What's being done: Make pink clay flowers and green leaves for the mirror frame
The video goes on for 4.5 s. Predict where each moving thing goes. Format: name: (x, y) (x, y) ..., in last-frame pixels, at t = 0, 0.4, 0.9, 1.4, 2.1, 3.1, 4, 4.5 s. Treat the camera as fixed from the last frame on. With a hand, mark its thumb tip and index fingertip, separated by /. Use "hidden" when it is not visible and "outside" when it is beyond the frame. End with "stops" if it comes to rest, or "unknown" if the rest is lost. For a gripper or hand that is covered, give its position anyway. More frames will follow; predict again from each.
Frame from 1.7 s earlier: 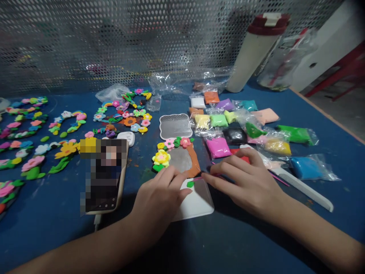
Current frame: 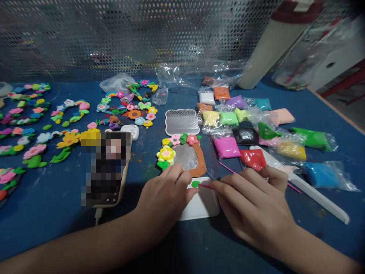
pink plastic sculpting knife: (208, 186) (208, 187) (208, 189) (208, 190) (207, 186) (206, 177) (206, 179) (207, 176)
right hand: (218, 190)/(211, 188) (221, 191)/(212, 188) (219, 193)/(212, 190) (217, 194)/(212, 191) (220, 189)/(211, 183) (226, 179)/(213, 177) (222, 182)/(211, 178) (225, 175)/(213, 174)

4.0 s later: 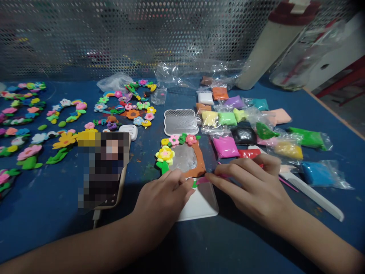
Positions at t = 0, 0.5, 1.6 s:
pink plastic sculpting knife: (205, 180) (207, 176) (219, 195)
right hand: (222, 182)/(211, 179) (224, 176)/(213, 174) (218, 201)/(211, 195)

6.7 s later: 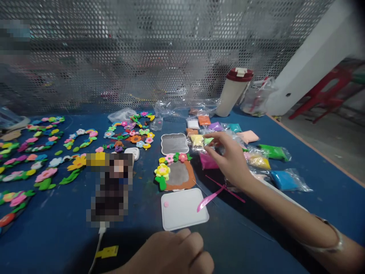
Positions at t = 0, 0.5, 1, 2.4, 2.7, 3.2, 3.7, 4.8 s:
pink plastic sculpting knife: (211, 198) (209, 206) (211, 187) (219, 183) stops
small pink clay piece: (166, 204) (166, 204) hidden hidden (184, 214) hidden hidden hidden
right hand: (208, 149)/(204, 141) (213, 207)/(211, 204) (218, 186)/(218, 191) (219, 177)/(221, 181) (220, 176)/(221, 181) (220, 178)/(221, 184) (219, 179)/(218, 183) (231, 166)/(222, 154)

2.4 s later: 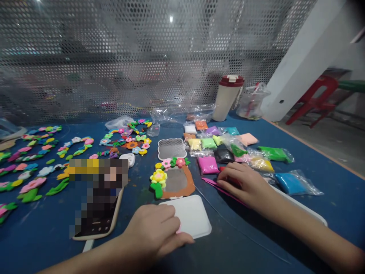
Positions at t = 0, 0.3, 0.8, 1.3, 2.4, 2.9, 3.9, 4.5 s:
small pink clay piece: hidden (182, 225) hidden hidden hidden hidden (190, 242) (190, 241)
white plastic tray: (186, 217) (190, 226) stops
bag of magenta clay: (208, 164) (208, 164) (208, 164) (208, 164) (208, 164) (208, 164) (208, 181) (206, 182)
left hand: (192, 235)/(171, 236) (185, 225)/(183, 224) (183, 230)/(186, 233) (181, 226)/(194, 215) (185, 229)/(195, 224) (189, 230)/(192, 228) (188, 234)/(194, 229) (187, 237)/(195, 232)
right hand: (219, 181)/(221, 186) (220, 180)/(221, 185) (220, 182)/(222, 189) (219, 183)/(218, 188) (230, 168)/(220, 156) (230, 162)/(222, 151) (233, 160)/(229, 157) (220, 174)/(215, 174)

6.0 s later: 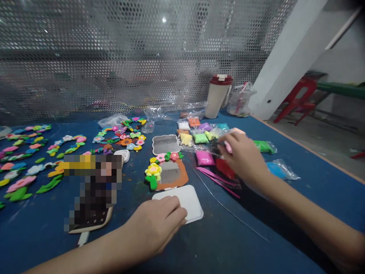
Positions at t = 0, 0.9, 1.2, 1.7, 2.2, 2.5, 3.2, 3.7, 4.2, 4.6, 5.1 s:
clear bag of leftover green clay: (220, 145) (193, 185) (196, 189) (189, 205) (193, 196) (193, 200) (192, 214) (199, 233) (200, 232) (207, 233) (230, 171)
left hand: (182, 217)/(182, 222) (175, 196)/(175, 195) (178, 196)/(184, 192) (180, 211)/(183, 217) (169, 203)/(186, 202) (185, 222)/(177, 193) (186, 214)/(180, 229) (185, 204)/(183, 218) (183, 203)/(181, 214) (190, 203)/(183, 221) (190, 127)/(187, 124)
right hand: (219, 146)/(218, 146) (196, 187)/(187, 165) (197, 194)/(191, 170) (188, 208)/(186, 194) (192, 195)/(189, 187) (196, 201)/(195, 185) (190, 208)/(188, 206) (195, 202)/(199, 211) (194, 201)/(196, 216) (198, 197)/(204, 213) (210, 147)/(221, 152)

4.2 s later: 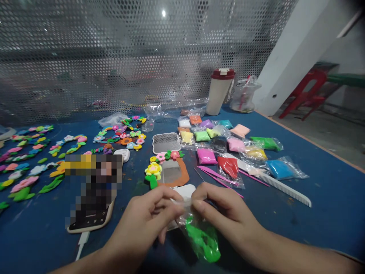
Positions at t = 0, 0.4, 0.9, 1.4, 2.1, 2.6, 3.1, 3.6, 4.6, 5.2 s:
clear bag of leftover green clay: (200, 235) (209, 239) (236, 171) (230, 171) stops
bag of teal clay: (225, 123) (225, 123) (225, 123) (229, 120) (210, 160) (202, 163) (230, 134) stops
bag of blue clay: (281, 168) (281, 168) (281, 168) (281, 168) (281, 168) (281, 168) (281, 168) (275, 167) (199, 188) (211, 196)
left hand: (182, 205)/(180, 216) (189, 205)/(182, 224) (190, 125)/(187, 121) (191, 121)/(187, 118) (190, 157)/(188, 165) (190, 158)/(184, 171) (186, 169)/(182, 177) (190, 175)/(183, 183) (204, 211)/(202, 226) (206, 189)/(202, 209)
right hand: (193, 203)/(196, 219) (197, 200)/(203, 216) (211, 145)/(223, 150) (221, 109)/(219, 105) (205, 161)/(208, 149) (216, 160)/(212, 151) (246, 130)/(244, 125) (285, 162)/(288, 159) (197, 212)/(215, 217) (224, 184)/(232, 204)

